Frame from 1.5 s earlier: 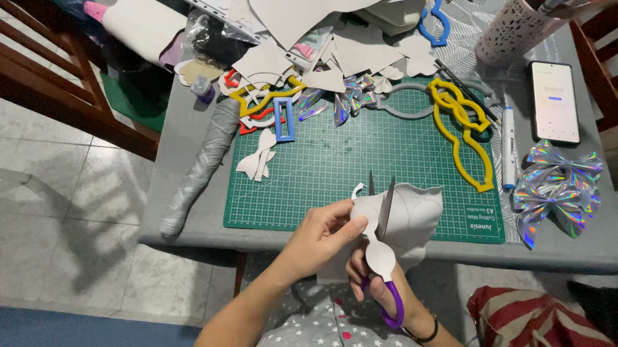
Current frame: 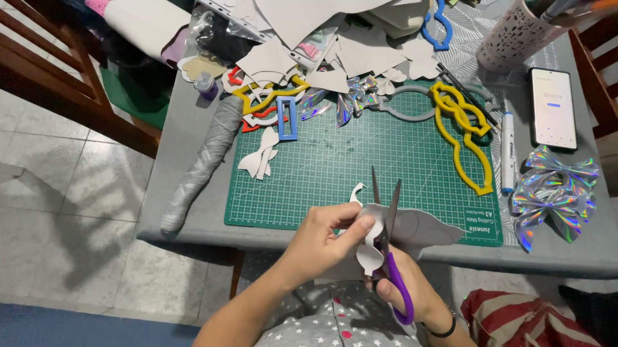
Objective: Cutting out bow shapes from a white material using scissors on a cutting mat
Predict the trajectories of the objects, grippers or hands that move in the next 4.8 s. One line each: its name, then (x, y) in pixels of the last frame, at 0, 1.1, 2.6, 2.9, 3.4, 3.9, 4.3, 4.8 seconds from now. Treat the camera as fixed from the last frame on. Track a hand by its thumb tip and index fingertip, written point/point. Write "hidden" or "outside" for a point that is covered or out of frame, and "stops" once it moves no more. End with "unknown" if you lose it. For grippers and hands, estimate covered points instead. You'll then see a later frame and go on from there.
purple-handled scissors: (387, 247) (387, 246) (395, 249) (397, 248) (391, 245) (376, 228) (381, 209) (417, 207)
white sheet with traced outlines: (410, 231) (372, 244) (363, 253) (363, 253) (369, 254) (372, 241) (351, 231) (356, 230)
white two-lobed bow cutout: (370, 243) (364, 235) (366, 235) (366, 235) (367, 236) (363, 231) (288, 166) (261, 145)
left hand: (372, 219)/(346, 239) (367, 218)/(360, 235) (374, 226)/(376, 234) (372, 227)/(376, 232) (378, 225)/(374, 238) (370, 206)/(367, 224) (293, 153)/(296, 171) (380, 194)/(372, 146)
right hand: (382, 281)/(367, 278) (384, 283)/(384, 276) (401, 298)/(393, 278) (395, 294)/(400, 278) (386, 286)/(385, 274) (357, 256)/(361, 259) (372, 223)/(364, 234) (434, 235)/(400, 236)

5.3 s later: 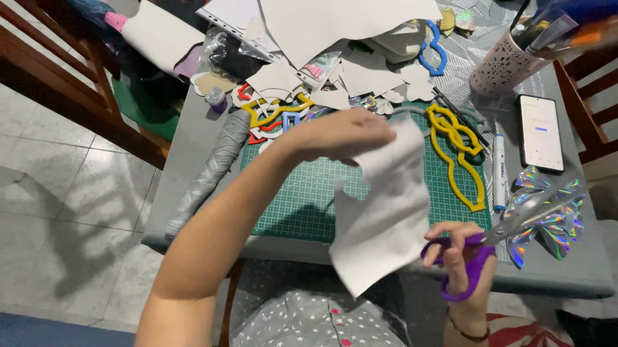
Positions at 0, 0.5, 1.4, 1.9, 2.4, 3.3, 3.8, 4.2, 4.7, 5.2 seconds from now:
purple-handled scissors: (488, 238) (486, 219) (405, 250) (406, 248) (407, 249) (415, 247) stops
white sheet with traced outlines: (382, 207) (394, 166) (384, 176) (381, 182) (380, 185) (385, 183) (383, 180) (377, 180) stops
left hand: (393, 140)/(365, 146) (414, 187)/(408, 188) (399, 205)/(389, 195) (398, 211)/(388, 205) (398, 214)/(391, 196) (404, 215)/(399, 203) (405, 217)/(400, 201) (404, 216)/(398, 197) (408, 223)/(404, 216) (400, 219)/(395, 193)
right hand: (452, 249)/(454, 248) (439, 221)/(450, 227) (391, 278)/(389, 274) (390, 278)/(388, 268) (389, 276)/(393, 272) (404, 279)/(391, 269) (410, 287)/(391, 271) (404, 282)/(391, 271) (413, 285)/(395, 268) (407, 280)/(399, 274)

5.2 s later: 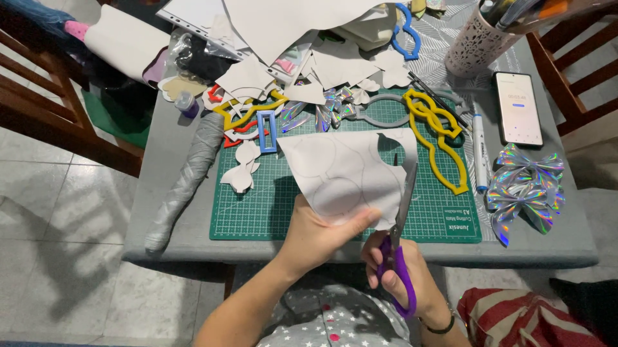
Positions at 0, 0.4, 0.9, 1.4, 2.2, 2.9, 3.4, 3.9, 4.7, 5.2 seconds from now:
white sheet with traced outlines: (346, 177) (352, 179) (352, 186) (343, 159) (350, 169) (353, 174) (355, 176) (360, 179) (363, 181) (366, 183)
left hand: (374, 214)/(369, 187) (374, 217)/(371, 194) (358, 213)/(355, 188) (369, 203)/(364, 185) (367, 205)/(362, 183) (364, 211)/(360, 192) (363, 214)/(357, 194) (362, 222)/(339, 222) (367, 212)/(332, 220) (365, 215)/(338, 215)
right hand: (384, 276)/(381, 268) (390, 276)/(382, 264) (382, 276)/(383, 275) (391, 279)/(384, 269) (390, 277)/(385, 271) (394, 279)/(390, 273) (393, 278)/(397, 273) (396, 282)/(392, 272) (392, 285)/(386, 281) (394, 288)/(395, 276)

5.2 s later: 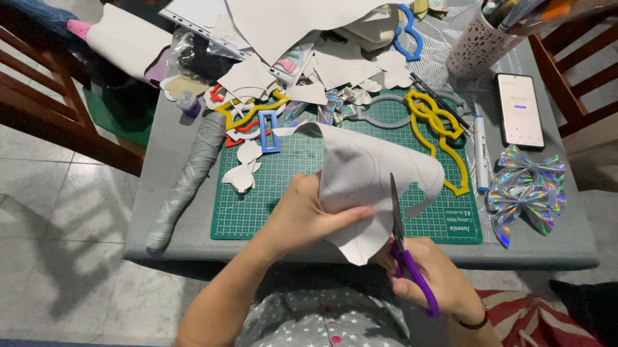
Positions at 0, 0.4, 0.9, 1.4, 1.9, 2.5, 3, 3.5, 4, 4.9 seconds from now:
purple-handled scissors: (400, 244) (401, 243) (400, 241) (403, 244) (401, 239) (401, 235) (401, 234) (401, 239) (404, 227) (402, 217)
white sheet with traced outlines: (369, 181) (371, 183) (372, 183) (372, 188) (373, 187) (372, 189) (371, 190) (377, 162) (371, 161) (358, 165)
left hand: (368, 214)/(341, 214) (370, 217)/(347, 209) (369, 220)/(352, 206) (373, 224)/(349, 210) (370, 213)/(359, 197) (368, 216)/(355, 196) (372, 220)/(360, 202) (375, 195)/(359, 204) (380, 199)/(358, 161) (389, 194)/(358, 165)
right hand: (397, 286)/(397, 275) (398, 282)/(400, 271) (401, 283)/(401, 269) (401, 287)/(405, 274) (376, 271)/(375, 260) (369, 274)/(368, 262) (375, 265)/(386, 271) (372, 272)/(395, 271) (370, 308)/(388, 305) (396, 337)/(407, 333)

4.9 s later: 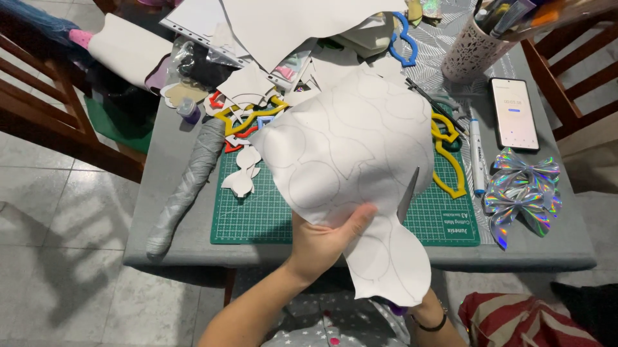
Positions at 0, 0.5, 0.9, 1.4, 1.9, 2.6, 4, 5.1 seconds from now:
purple-handled scissors: (401, 222) (401, 224) (402, 229) (400, 236) (400, 240) (395, 242) stops
white sheet with traced outlines: (355, 172) (356, 172) (358, 177) (358, 179) (358, 184) (357, 183) (359, 187) (362, 180)
left hand: (386, 200)/(356, 171) (385, 198)/(355, 174) (370, 216)/(357, 181) (375, 217)/(347, 175) (368, 223)/(358, 188) (363, 221)/(358, 195) (358, 228)/(360, 208) (360, 215)/(355, 203)
right hand: (396, 342)/(408, 338) (397, 326)/(406, 323) (389, 304)/(398, 300) (384, 279)/(393, 276) (382, 271)/(382, 265) (373, 268)/(374, 261) (377, 273)/(389, 269) (372, 276)/(387, 271)

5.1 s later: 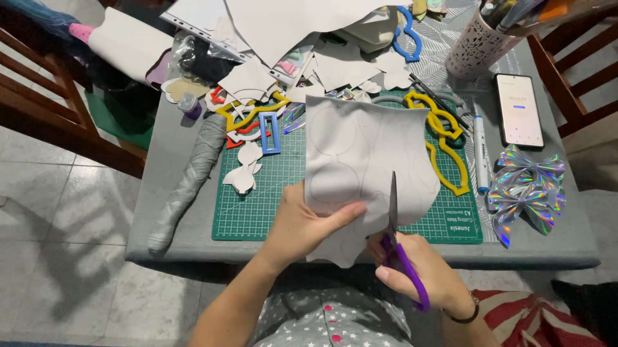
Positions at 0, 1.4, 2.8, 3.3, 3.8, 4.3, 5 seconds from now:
white sheet with traced outlines: (365, 173) (368, 189) (376, 187) (381, 180) (380, 182) (388, 182) (389, 184)
left hand: (363, 209)/(358, 197) (364, 221)/(357, 200) (372, 221)/(365, 211) (359, 209)/(344, 178) (352, 207)/(350, 143) (354, 197)/(358, 128) (358, 202)/(368, 127)
right hand: (375, 270)/(389, 266) (379, 275)/(391, 265) (380, 272)/(392, 270) (370, 263)/(374, 261) (383, 269)/(388, 262) (387, 266)/(397, 259) (391, 264)/(405, 261)

